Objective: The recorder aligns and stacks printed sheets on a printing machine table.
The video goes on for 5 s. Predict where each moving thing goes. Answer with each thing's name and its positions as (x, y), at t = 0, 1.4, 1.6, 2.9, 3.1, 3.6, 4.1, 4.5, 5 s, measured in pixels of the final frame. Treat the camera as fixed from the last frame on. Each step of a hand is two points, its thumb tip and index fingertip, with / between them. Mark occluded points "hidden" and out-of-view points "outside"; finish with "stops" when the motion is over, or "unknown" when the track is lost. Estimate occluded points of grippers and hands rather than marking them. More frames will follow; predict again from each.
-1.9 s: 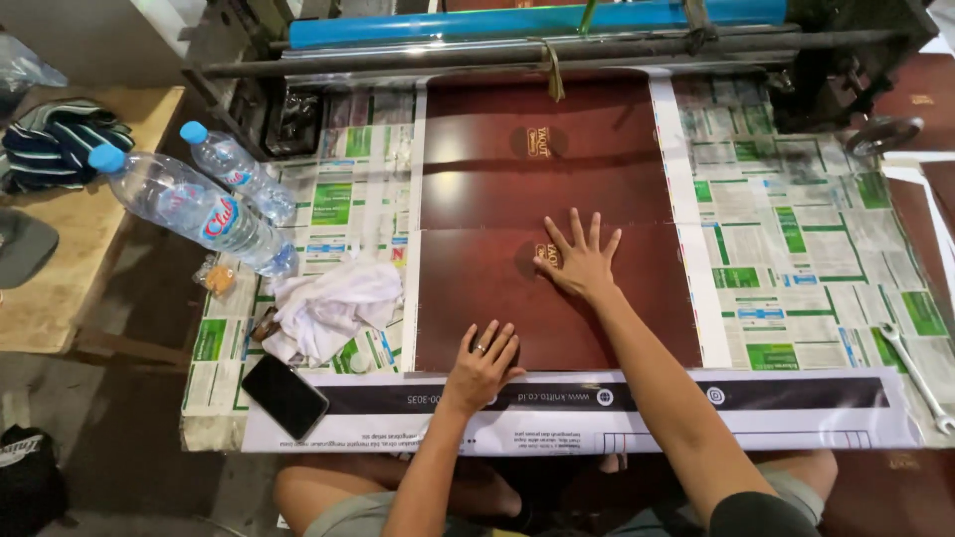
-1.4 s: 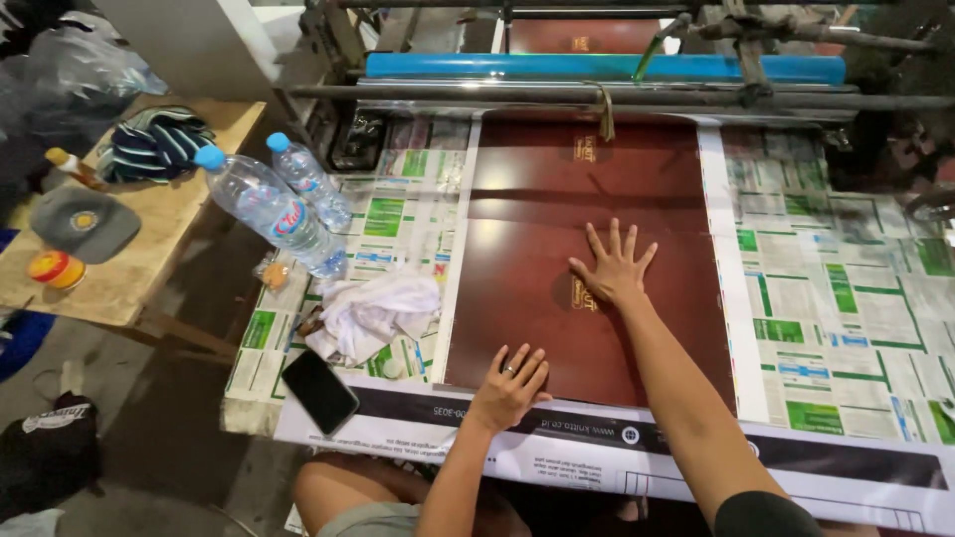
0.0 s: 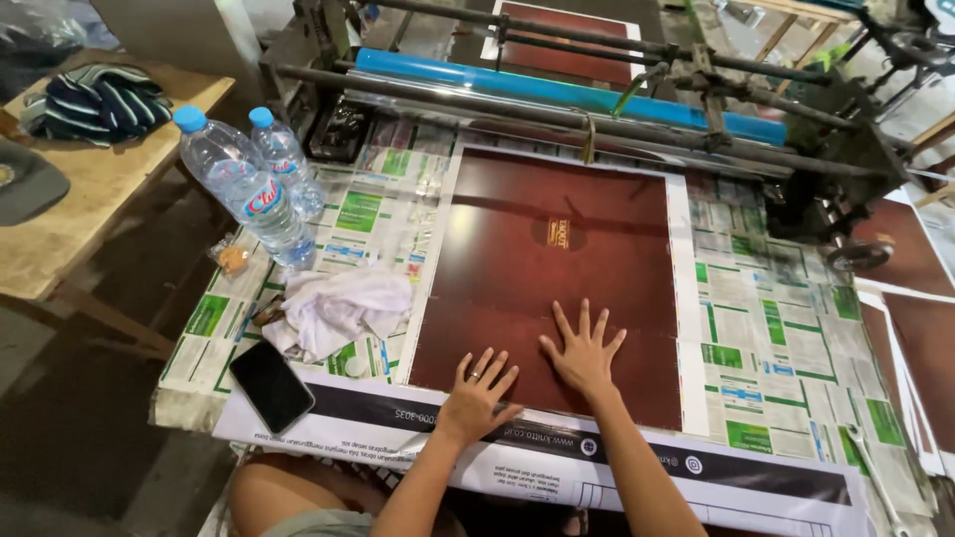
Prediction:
maroon printed sheet: (558, 236) (583, 14) (583, 14) (583, 14) (583, 14) (583, 14) hidden hidden hidden
maroon printed sheet: (537, 358) (544, 316) (565, 328) (575, 209) (575, 204) (565, 187) (588, 197) stops
maroon printed sheet: hidden hidden hidden (555, 317) (555, 317) (555, 317) (560, 320) (573, 276) (573, 243)
left hand: (521, 408)/(515, 368) (512, 401)/(506, 371) (528, 400)/(533, 378) (517, 407)/(520, 368) (517, 412)/(515, 365) (513, 418)/(509, 368) (524, 397)/(530, 381) (517, 400)/(514, 360) (516, 399)/(512, 359)
right hand: (541, 340)/(556, 303) (537, 427)/(532, 375) (586, 383)/(561, 356) (540, 313)/(560, 278) (542, 311)/(562, 275) (535, 296)/(559, 260) (578, 398)/(555, 369) (593, 361)/(574, 339) (550, 347)/(570, 310)

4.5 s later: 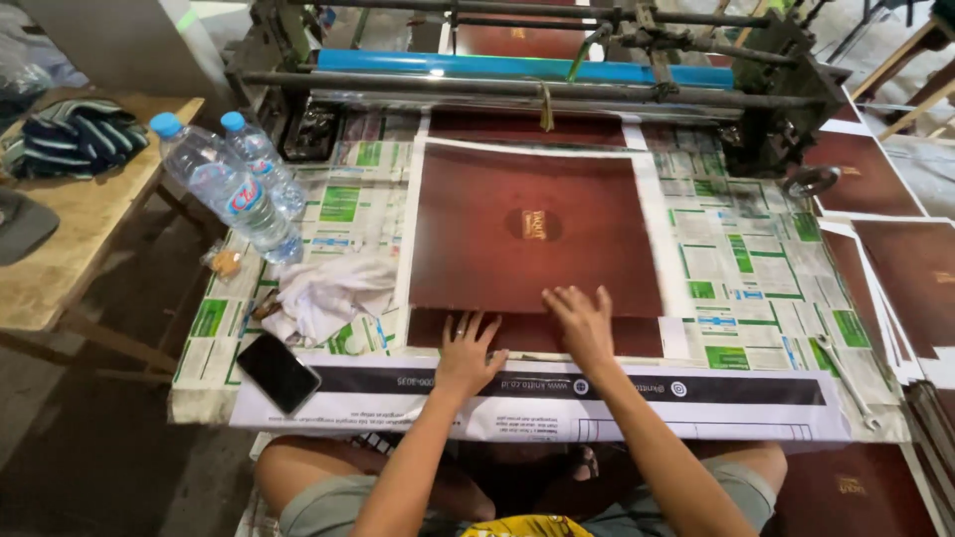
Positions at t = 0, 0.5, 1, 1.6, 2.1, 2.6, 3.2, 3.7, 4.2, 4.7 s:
maroon printed sheet: (534, 225) (532, 197) (530, 168) (526, 136) (536, 144) (536, 144) (536, 144) hidden hidden hidden
maroon printed sheet: (522, 333) (522, 333) (522, 333) (522, 333) (534, 272) (552, 236) (530, 187) (524, 155) (522, 131) (594, 2)
maroon printed sheet: hidden hidden hidden hidden hidden (514, 271) (514, 271) (514, 271) (523, 226) (546, 276)
right hand: (568, 305)/(548, 287) (531, 303)/(545, 266) (529, 273)/(545, 238) (522, 242)/(541, 210) (528, 374)/(534, 321) (566, 285)/(569, 268) (529, 298)/(540, 261) (530, 268)/(540, 230) (520, 258)/(536, 223) (538, 356)/(547, 309)

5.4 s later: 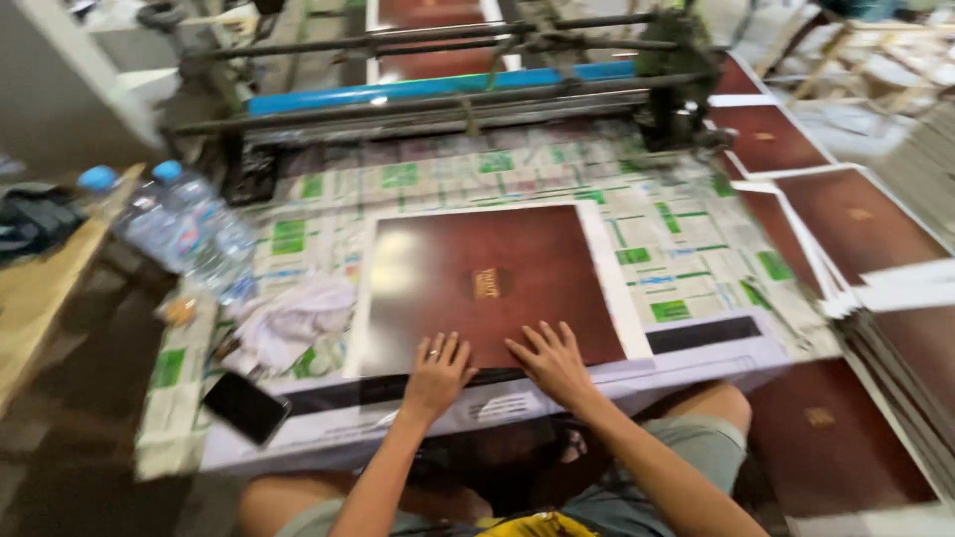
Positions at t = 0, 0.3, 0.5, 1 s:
maroon printed sheet: (486, 283) (484, 229) (470, 229) (449, 178)
right hand: (524, 367)/(510, 337) (527, 316)/(507, 294) (530, 321)/(504, 296) (520, 269)/(496, 248)

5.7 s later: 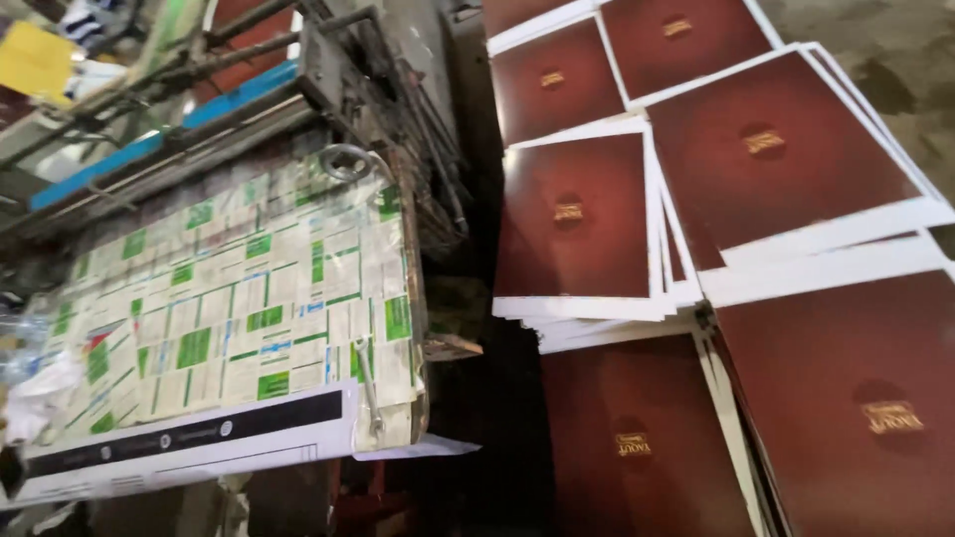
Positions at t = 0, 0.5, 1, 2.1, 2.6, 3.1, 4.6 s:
stack of maroon printed sheets: (865, 410) (865, 410) (866, 400) (832, 441) outside (345, 364) (121, 314)

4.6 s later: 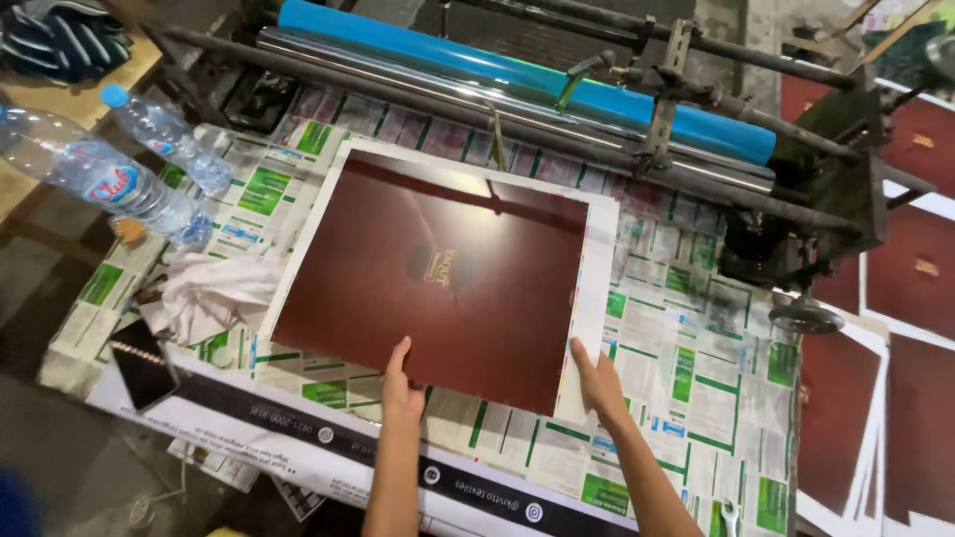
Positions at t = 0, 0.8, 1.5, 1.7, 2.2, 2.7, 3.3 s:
stack of maroon printed sheets: (439, 268) (428, 273) (428, 307) (431, 307) (421, 335) (403, 342) (394, 356)
left hand: (404, 342)/(405, 335) (363, 405)/(401, 371) (352, 431)/(412, 391) (358, 427)/(409, 387) (373, 430)/(402, 393) (334, 524)/(357, 497) outside
right hand: (577, 342)/(579, 353) (443, 175)/(471, 168) (436, 187)/(472, 164) (427, 185)/(463, 158) (416, 213)/(457, 178) (441, 334)/(454, 268) (467, 385)/(477, 321)

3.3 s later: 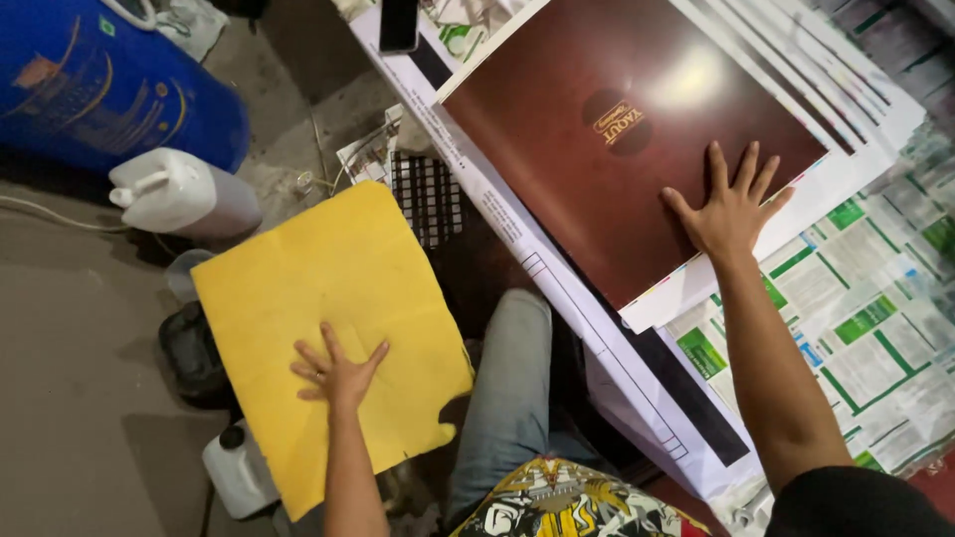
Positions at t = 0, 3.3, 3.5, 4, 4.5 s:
stack of maroon printed sheets: (618, 127) (550, 175) stops
maroon printed sheet: hidden (687, 75) (688, 81) (791, 21) outside
right hand: (662, 195)/(714, 146) (564, 198)/(607, 172) (571, 187)/(621, 164) (657, 126)/(725, 102) (705, 79)/(775, 55)

